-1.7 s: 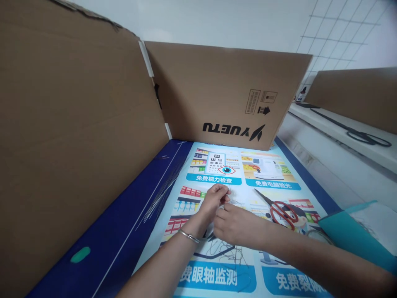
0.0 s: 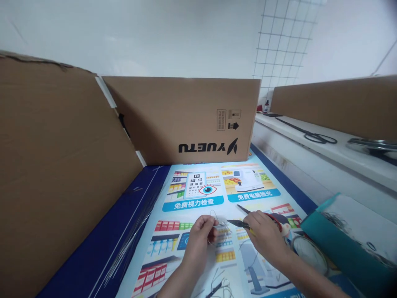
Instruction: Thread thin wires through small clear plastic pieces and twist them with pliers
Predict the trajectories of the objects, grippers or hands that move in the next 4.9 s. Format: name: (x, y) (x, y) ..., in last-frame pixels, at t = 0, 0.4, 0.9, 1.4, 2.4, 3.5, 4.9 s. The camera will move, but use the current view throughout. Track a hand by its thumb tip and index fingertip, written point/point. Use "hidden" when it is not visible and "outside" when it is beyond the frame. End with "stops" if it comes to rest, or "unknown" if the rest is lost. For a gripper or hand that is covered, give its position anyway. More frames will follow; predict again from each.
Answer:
yellow-handled needle-nose pliers: (242, 224) (246, 223) (245, 227) (244, 227) (244, 227) (245, 228) (246, 232)
thin wire loop with clear plastic piece: (221, 232) (228, 233) (236, 247) (237, 247) (235, 244) (233, 239) (234, 240)
left hand: (214, 218)/(216, 223) (222, 221)/(224, 228) (229, 228)/(231, 238) (229, 229)/(228, 235) (226, 227)/(228, 234) stops
right hand: (249, 225)/(245, 226) (251, 224)/(248, 223) (250, 227)/(246, 226) (250, 227)/(246, 227) (249, 229)/(245, 228) (252, 229)/(247, 227) (251, 235)/(246, 233)

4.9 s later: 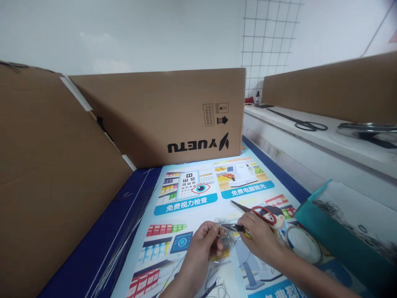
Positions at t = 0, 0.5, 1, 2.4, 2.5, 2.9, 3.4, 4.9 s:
left hand: (217, 224)/(220, 233) (216, 224)/(218, 231) (218, 227)/(218, 232) (224, 229)/(222, 239) (224, 230)/(222, 239) (224, 236)/(221, 244) (224, 235)/(221, 244) (222, 229)/(222, 237)

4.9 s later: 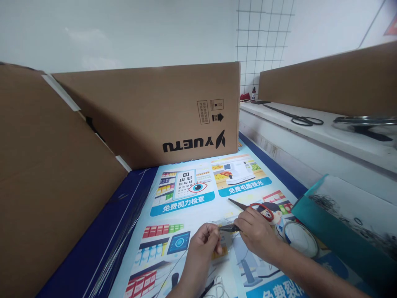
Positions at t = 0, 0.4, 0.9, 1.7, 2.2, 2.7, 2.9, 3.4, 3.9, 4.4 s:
thin wire loop with clear plastic piece: (223, 241) (224, 241) (220, 233) (226, 240) (227, 246) (229, 247) (229, 249) (230, 251) (230, 250) (228, 246)
left hand: (218, 228)/(219, 236) (219, 227)/(220, 236) (211, 222)/(213, 231) (222, 229)/(222, 238) (221, 230)/(221, 238) (225, 232)/(225, 234) (228, 234)/(228, 235) (228, 235)/(227, 242) (227, 234)/(227, 241) (222, 229)/(223, 238)
right hand: (243, 226)/(236, 228) (243, 227)/(236, 230) (240, 227)/(237, 225) (234, 236)/(233, 233) (233, 241)/(230, 237) (234, 236)/(236, 236) (235, 236)/(236, 236) (234, 238)/(234, 237) (234, 239)/(234, 234) (236, 238)/(236, 233)

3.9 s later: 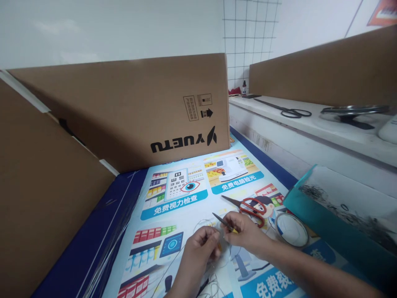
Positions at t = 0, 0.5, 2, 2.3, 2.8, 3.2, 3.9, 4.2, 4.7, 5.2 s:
thin wire loop with clear plastic piece: (222, 248) (220, 243) (223, 247) (222, 247) (219, 241) (223, 251) (221, 247) (224, 248) (226, 250) (225, 255)
left hand: (219, 232)/(219, 239) (213, 227)/(215, 235) (224, 236)/(220, 241) (222, 234)/(217, 239) (215, 228)/(211, 232) (221, 233)/(222, 238) (220, 231)/(219, 235) (223, 232)/(221, 237) (224, 235)/(225, 242) (226, 240)/(225, 248)

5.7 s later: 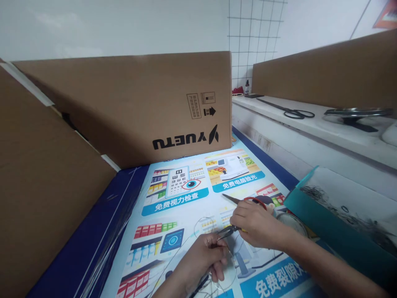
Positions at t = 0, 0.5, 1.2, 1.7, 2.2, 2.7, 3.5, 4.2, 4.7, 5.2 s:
yellow-handled needle-nose pliers: (230, 230) (229, 226) (228, 228) (233, 218) (236, 223) (235, 224) (235, 226) (233, 227) stops
thin wire loop with clear plastic piece: (224, 259) (222, 253) (221, 255) (220, 239) (218, 238) (219, 239) (218, 242) (216, 244) stops
left hand: (230, 251)/(227, 252) (227, 246)/(225, 247) (228, 247)/(227, 243) (219, 230)/(219, 230) (212, 222)/(213, 229) (211, 221)/(213, 228) (217, 227)/(212, 233) (213, 222)/(215, 228) (210, 221)/(213, 223) (212, 222)/(215, 222)
right hand: (242, 228)/(240, 230) (239, 222)/(239, 225) (235, 225)/(237, 229) (242, 218)/(239, 219) (241, 227)/(240, 224) (241, 229)/(240, 225) (241, 231)/(239, 226) (238, 234)/(237, 231) stops

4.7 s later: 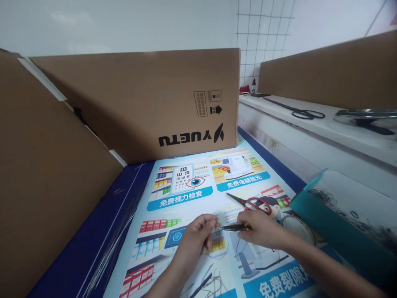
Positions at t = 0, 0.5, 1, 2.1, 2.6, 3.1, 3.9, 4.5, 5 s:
yellow-handled needle-nose pliers: (238, 228) (237, 229) (237, 230) (236, 225) (237, 226) (236, 229) (235, 237) (234, 242) (233, 241)
thin wire loop with clear plastic piece: (219, 244) (220, 245) (219, 245) (220, 235) (220, 236) (221, 240) (218, 256) (217, 263) (217, 262)
left hand: (215, 220)/(218, 222) (217, 221)/(219, 221) (217, 222)/(220, 222) (217, 223)/(216, 227) (218, 223)/(216, 231) (222, 228)/(217, 233) (219, 243)/(220, 242) (218, 248)/(220, 250) (218, 248)/(221, 248)
right hand: (243, 233)/(243, 229) (243, 235)/(240, 231) (242, 235)/(241, 237) (240, 230)/(244, 233) (241, 231)/(243, 233) (240, 233)/(241, 235) (238, 243)/(239, 243) (237, 246)/(233, 248) (237, 245)/(233, 247)

